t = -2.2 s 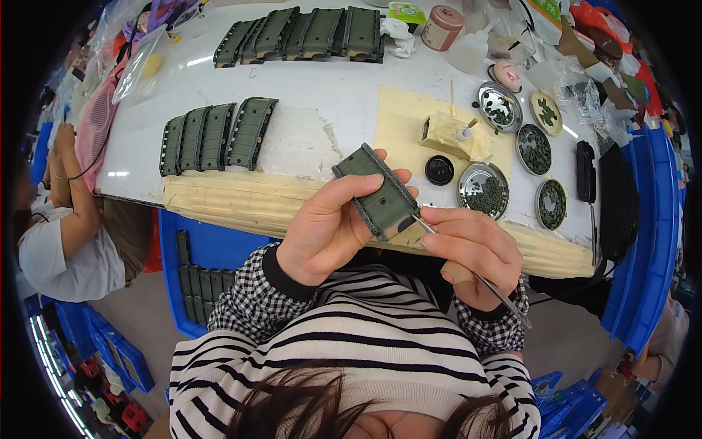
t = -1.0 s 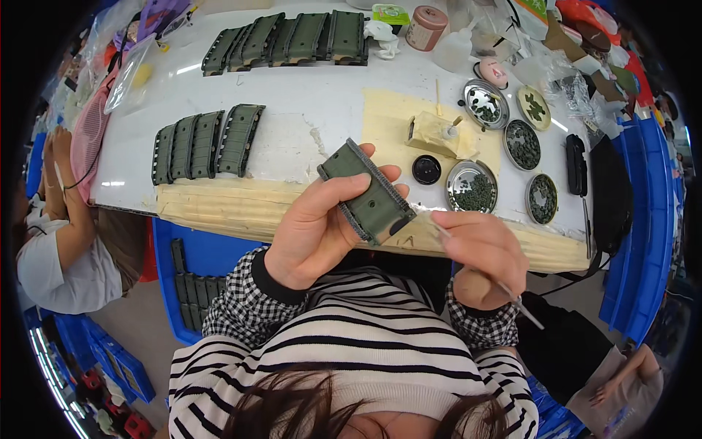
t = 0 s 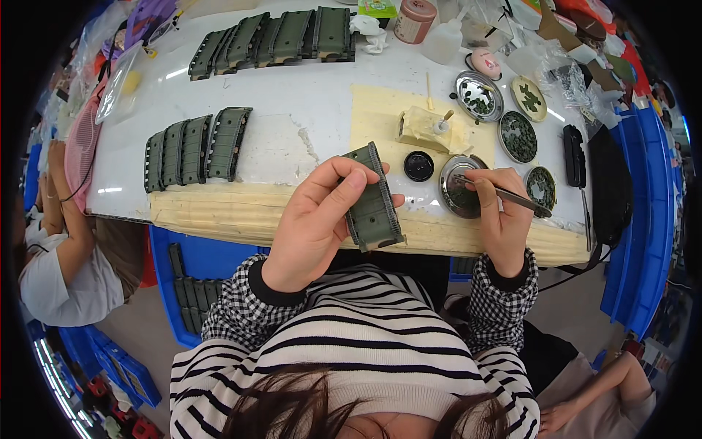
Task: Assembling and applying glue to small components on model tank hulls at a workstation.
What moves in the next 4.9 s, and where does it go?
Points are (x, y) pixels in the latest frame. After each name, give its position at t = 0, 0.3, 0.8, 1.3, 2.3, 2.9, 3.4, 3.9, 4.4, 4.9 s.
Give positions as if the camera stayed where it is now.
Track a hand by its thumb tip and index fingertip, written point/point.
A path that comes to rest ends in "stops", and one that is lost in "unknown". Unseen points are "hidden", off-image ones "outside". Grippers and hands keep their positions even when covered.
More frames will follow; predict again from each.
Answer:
green camouflage model tank hull: (371, 199) (372, 203) (398, 212) (397, 216) (395, 217) (348, 168) (359, 169) stops
metal tweezers: (506, 195) (503, 197) (477, 248) (474, 236) (471, 233) (470, 190) (467, 252) (451, 249) (448, 250) (433, 268)
left hand: (356, 172)/(374, 176) (355, 172)/(370, 188) (389, 179)/(404, 197) (382, 180)/(401, 197) (378, 183)/(400, 194) (322, 155)/(322, 114) (324, 153)/(332, 128) (330, 153)/(338, 133) (330, 153)/(339, 134) (332, 156)/(343, 126)
right hand: (475, 179)/(474, 175) (474, 182)/(472, 176) (428, 237)/(428, 207) (427, 231)/(423, 200) (430, 217)/(418, 198) (436, 174)/(433, 169) (433, 235)/(420, 217) (411, 231)/(397, 213) (406, 237)/(395, 218) (390, 261)/(391, 229)

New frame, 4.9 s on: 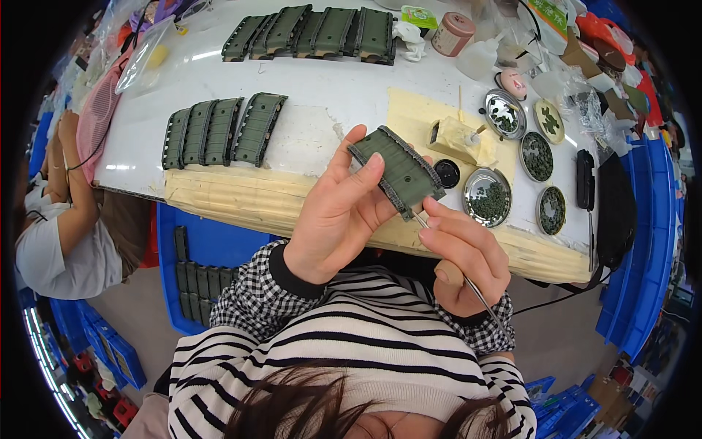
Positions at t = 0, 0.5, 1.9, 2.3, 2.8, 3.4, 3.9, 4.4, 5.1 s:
green camouflage model tank hull: (397, 171) (397, 171) (406, 167) (404, 143) (408, 152) (413, 169) (414, 171) (413, 161) (405, 157)
metal tweezers: (458, 270) (458, 279) (525, 271) (513, 269) (495, 269) (485, 273) (485, 276) (516, 276) (505, 219)
left hand: (371, 154)/(382, 127) (368, 153)/(378, 124) (357, 131)/(389, 129) (355, 108)/(405, 130) (362, 119)/(408, 139) (361, 126)/(391, 153) (360, 132)/(407, 141) (361, 126)/(413, 140) (356, 131)/(405, 142)
right hand: (417, 260)/(424, 230) (412, 269)/(421, 232) (527, 291)/(500, 234) (494, 267)/(484, 222) (441, 254)/(457, 212) (432, 259)/(440, 212) (445, 248)/(446, 215) (450, 254)/(472, 207) (442, 216)/(480, 195)

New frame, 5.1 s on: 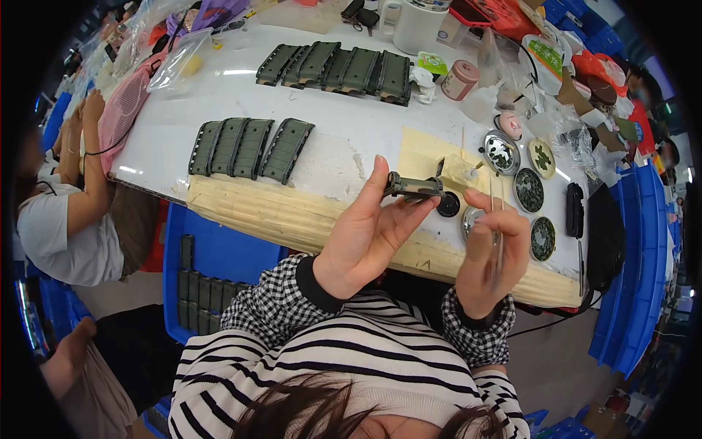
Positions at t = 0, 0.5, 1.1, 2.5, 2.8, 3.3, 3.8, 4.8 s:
green camouflage model tank hull: (415, 185) (428, 279) (396, 232) (422, 245) (420, 243) (424, 244) (420, 241) (349, 191)
metal tweezers: (497, 236) (485, 271) hidden (462, 281) (456, 284) (480, 284) (463, 281) (492, 271)
left hand: (376, 161)/(414, 173) (403, 270)/(433, 228) (395, 244)/(407, 202) (412, 266)/(418, 229) (415, 262)/(419, 227) (416, 265)/(423, 225) (418, 261)/(422, 221) (357, 203)/(349, 171)
right hand: (445, 233)/(476, 217) (427, 306)/(475, 259) (544, 197)/(539, 187) (468, 243)/(469, 217) (468, 247)/(467, 217) (465, 239)/(468, 213) (465, 244)/(457, 217) (477, 237)/(483, 226)

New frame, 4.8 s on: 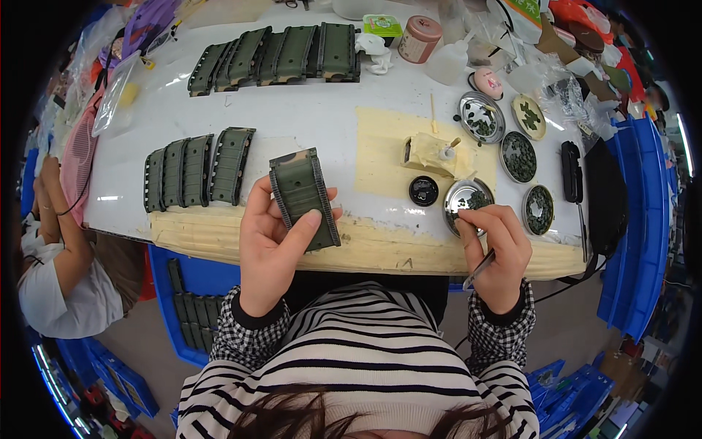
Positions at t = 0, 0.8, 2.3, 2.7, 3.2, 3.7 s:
green camouflage model tank hull: (304, 200) (329, 212) hidden (331, 212) stops
metal tweezers: (484, 263) (481, 217) (484, 209) (473, 226) (475, 226) (484, 209)
left hand: (315, 213)/(300, 176) (336, 226)/(327, 183) unknown
right hand: (463, 225)/(469, 213) (448, 218)/(448, 194) (451, 207)/(448, 191) (447, 221)/(442, 198) (448, 216)/(444, 195) (458, 200)/(449, 191)

